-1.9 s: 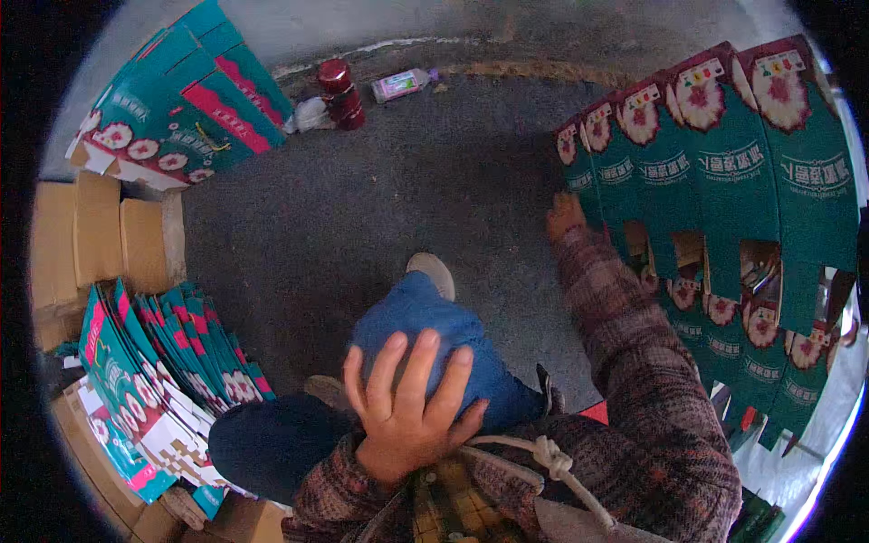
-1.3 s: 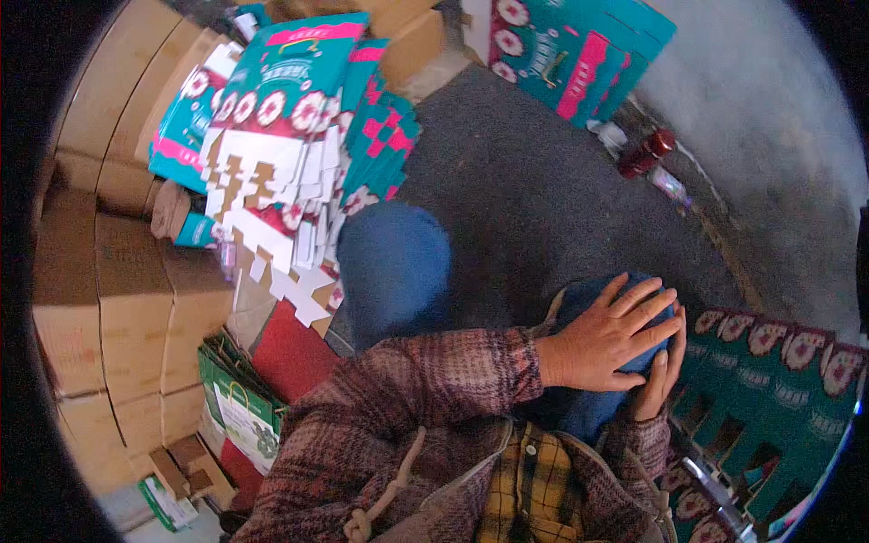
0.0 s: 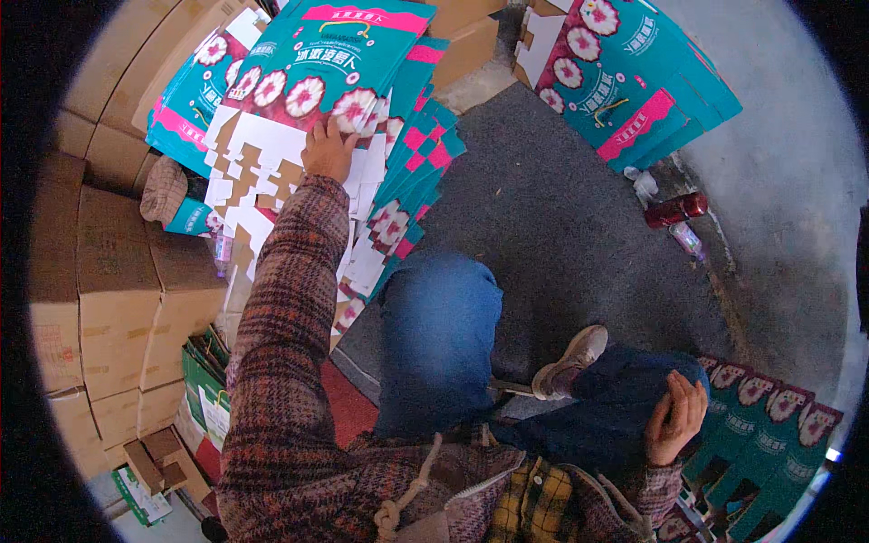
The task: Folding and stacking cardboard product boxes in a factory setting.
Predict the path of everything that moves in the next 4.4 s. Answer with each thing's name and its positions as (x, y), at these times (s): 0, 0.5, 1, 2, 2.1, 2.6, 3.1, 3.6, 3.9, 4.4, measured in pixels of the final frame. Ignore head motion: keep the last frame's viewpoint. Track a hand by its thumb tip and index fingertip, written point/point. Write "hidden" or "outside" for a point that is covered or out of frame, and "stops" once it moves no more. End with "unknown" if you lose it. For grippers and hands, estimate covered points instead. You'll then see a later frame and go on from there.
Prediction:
teal and pink cardboard gift box: (315, 79) (312, 81) (420, 135) (644, 265) (669, 274) (612, 327) (617, 327) (637, 310) (632, 306) (636, 314)
left hand: (357, 133)/(332, 113) (322, 132)/(318, 120) (507, 231)/(509, 193) (487, 301)/(546, 277) (537, 314)/(574, 286) (611, 341)/(616, 321) (589, 334)/(610, 291) (550, 363)/(607, 336) (550, 369)/(609, 343) (558, 379)/(609, 349)
right hand: (673, 393)/(675, 373) (674, 391)/(677, 372) (613, 256)/(586, 238) (754, 298)/(739, 284) (783, 296)/(757, 266) (640, 316)/(644, 278) (644, 323)/(643, 309) (689, 276)/(687, 262) (682, 273)/(680, 257) (697, 265)/(705, 242)

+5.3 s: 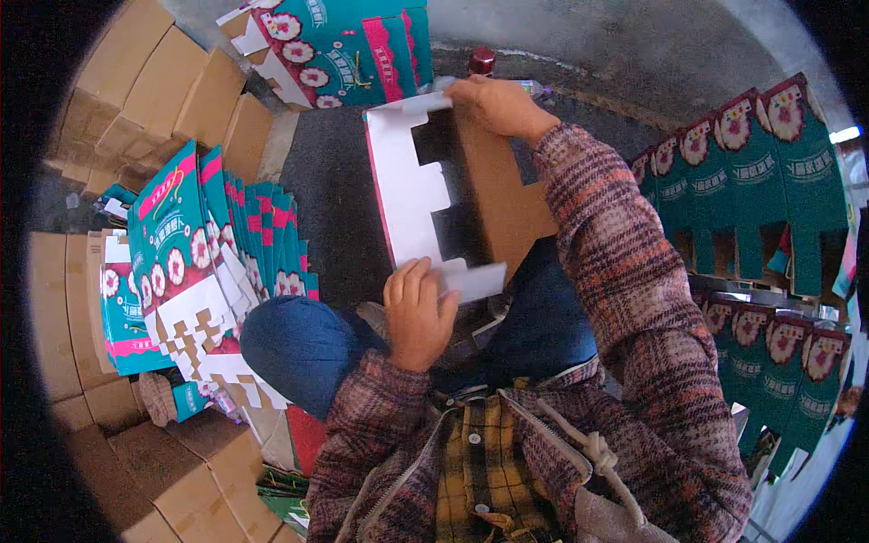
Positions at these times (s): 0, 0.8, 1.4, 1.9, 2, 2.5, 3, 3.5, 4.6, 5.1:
teal and pink cardboard gift box: (448, 193) (420, 203) (382, 196) (388, 201) (385, 203) (397, 212) (416, 219) (410, 210) (425, 214) (421, 217)
left hand: (458, 295)/(442, 262) (419, 299)/(418, 271) (400, 260)/(369, 233) (409, 261)/(382, 236) (406, 261)/(378, 237) (294, 266)/(321, 253) (323, 274)/(336, 260) (314, 273)/(328, 254) (368, 247)/(364, 246) (365, 246)/(365, 240)
right hand: (473, 101)/(451, 83) (496, 123)/(504, 124) (449, 195)/(410, 160) (454, 197)/(421, 170) (449, 199)/(419, 170) (463, 94)/(460, 110) (473, 98)/(459, 124) (482, 123)/(474, 127) (486, 180)/(497, 161) (466, 169)/(474, 156)

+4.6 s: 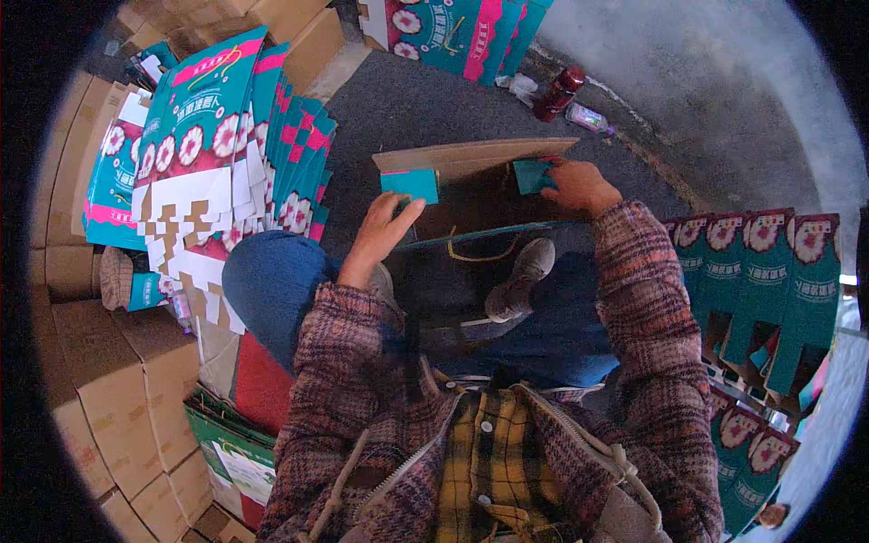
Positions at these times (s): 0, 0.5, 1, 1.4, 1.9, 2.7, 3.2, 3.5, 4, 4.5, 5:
teal and pink cardboard gift box: (478, 193) (476, 194) (476, 200) (469, 201) (477, 201) (485, 201) (517, 176) (525, 180) (527, 177) (540, 183) (546, 175)
left hand: (415, 201)/(406, 199) (418, 198)/(412, 192) (399, 198)/(385, 182) (371, 191)/(376, 185) (416, 220)/(407, 205) (422, 209)/(417, 211) (433, 194)/(430, 188) (444, 198)/(439, 186) (440, 174)/(445, 174) (451, 181)/(451, 181) (459, 171)/(455, 169)
right hand: (544, 186)/(557, 174) (533, 168)/(541, 161) (561, 153)/(562, 145) (543, 189)/(554, 154) (568, 156)/(581, 162) (544, 197)/(554, 189) (584, 174)/(605, 167) (589, 183)/(615, 173) (567, 225)/(590, 220) (583, 235)/(604, 229) (584, 233)/(606, 223)

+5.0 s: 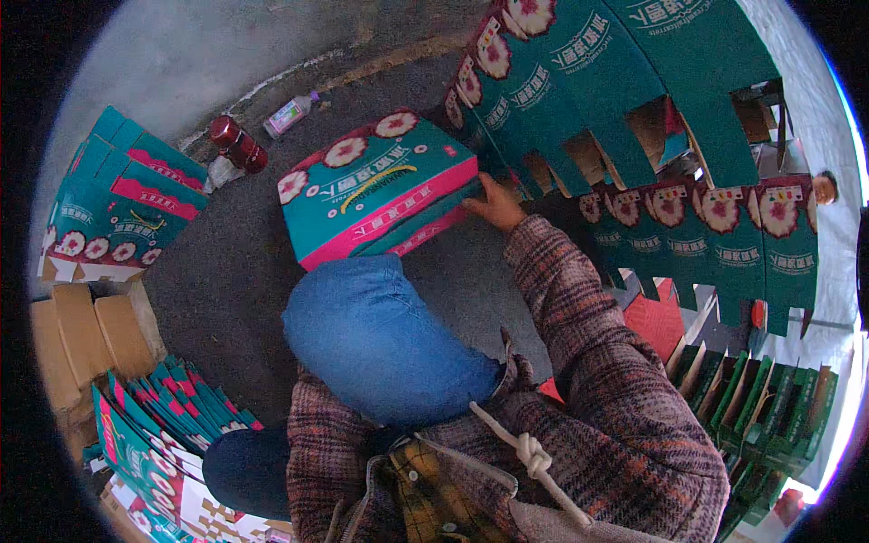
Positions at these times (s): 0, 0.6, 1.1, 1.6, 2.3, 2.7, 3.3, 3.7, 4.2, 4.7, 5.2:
teal and pink cardboard gift box: (380, 194) (347, 198) (344, 198) (345, 198) (345, 195) (344, 197) (341, 191) (352, 189) (345, 189) (339, 192) (349, 189)
stack of nested teal boxes: (597, 81) (597, 81) (574, 107) (571, 107) (593, 117) (615, 201) (643, 300) (650, 302) (651, 288) (674, 257) (683, 246)
left hand: (315, 284)/(310, 282) (271, 251)/(269, 260) (259, 254)/(268, 258) (261, 254)/(260, 256) (271, 245)/(272, 250) (275, 242)/(273, 248) (264, 237)/(266, 246) (271, 233)/(278, 236) (266, 240)/(269, 247) (255, 248)/(267, 248) (269, 238)/(257, 230)
right hand: (463, 199)/(471, 166) (481, 187)/(471, 191) (549, 173)/(541, 176) (541, 165)/(535, 169) (497, 192)/(494, 193) (488, 247)/(485, 245) (523, 339)/(520, 335) (517, 333)/(514, 328) (513, 300)/(509, 292) (564, 270)/(559, 260) (563, 245)/(570, 238)

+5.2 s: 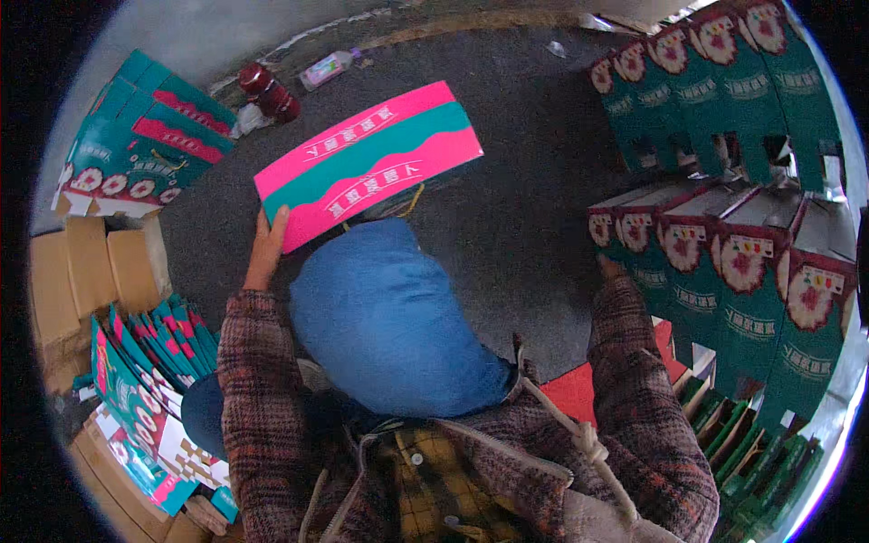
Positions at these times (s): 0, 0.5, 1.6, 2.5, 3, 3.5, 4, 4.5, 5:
teal and pink cardboard gift box: (369, 163) (360, 167) (502, 133) (407, 170) stops
teal and pink cardboard gift box: (133, 405) (133, 405) (133, 405) (133, 405) (133, 405) (135, 419) (142, 459) (121, 312) (208, 325)
stack of nested teal boxes: (713, 278) (720, 422) stops
left hand: (282, 204)/(274, 194) (288, 216)/(267, 190) (317, 305)/(323, 290) (219, 451)/(191, 453) (170, 433)/(168, 421) (158, 443)/(155, 418) (159, 486)/(154, 477) (137, 476)/(131, 464) (140, 413)/(132, 394)
right hand: (591, 253)/(599, 246) (480, 142)/(467, 143) (460, 197)/(485, 157) (381, 131)/(380, 108) (265, 337)/(229, 312) (273, 309)/(242, 285) (287, 290)/(258, 263) (258, 299)/(229, 280) (148, 328)/(138, 256)

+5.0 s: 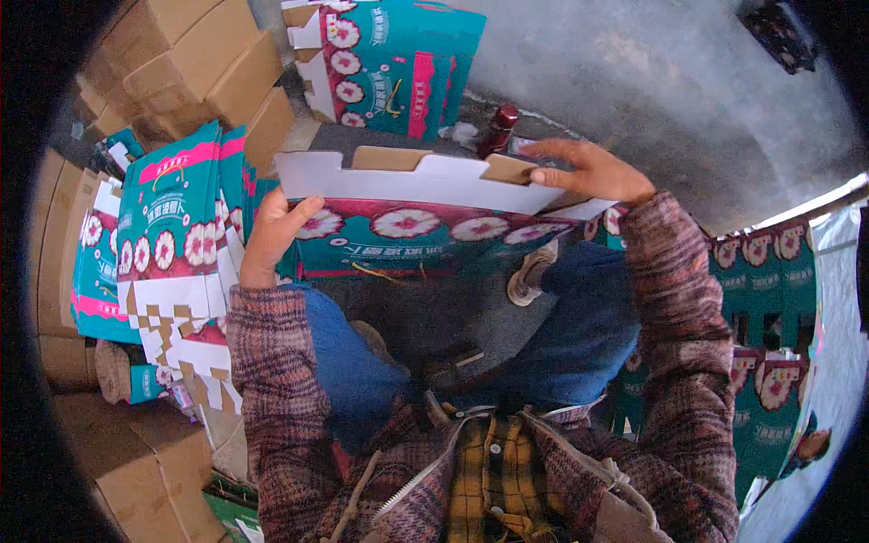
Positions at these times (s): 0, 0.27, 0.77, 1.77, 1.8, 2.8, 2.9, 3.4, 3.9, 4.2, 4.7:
teal and pink cardboard gift box: (428, 214) (423, 222) (472, 223) (487, 207) (485, 207) (478, 205) (474, 206) (472, 203) (440, 216) stops
left hand: (317, 192)/(320, 178) (323, 177)/(313, 160) (469, 267)/(437, 191) (442, 278)/(470, 225) (445, 277)/(471, 224) (455, 288)/(446, 246) (457, 274)/(446, 236) (497, 278)/(489, 245) (424, 277)/(427, 256) (422, 257)/(405, 225) (441, 275)/(427, 242)
right hand: (540, 160)/(533, 131) (495, 202)/(500, 205) (500, 159)/(489, 174) (541, 129)/(548, 101) (540, 128)/(543, 98) (536, 135)/(542, 133) (531, 142)/(544, 141) (536, 141)/(547, 141) (535, 153)/(527, 169) (529, 182)/(525, 166) (502, 227)/(483, 199)

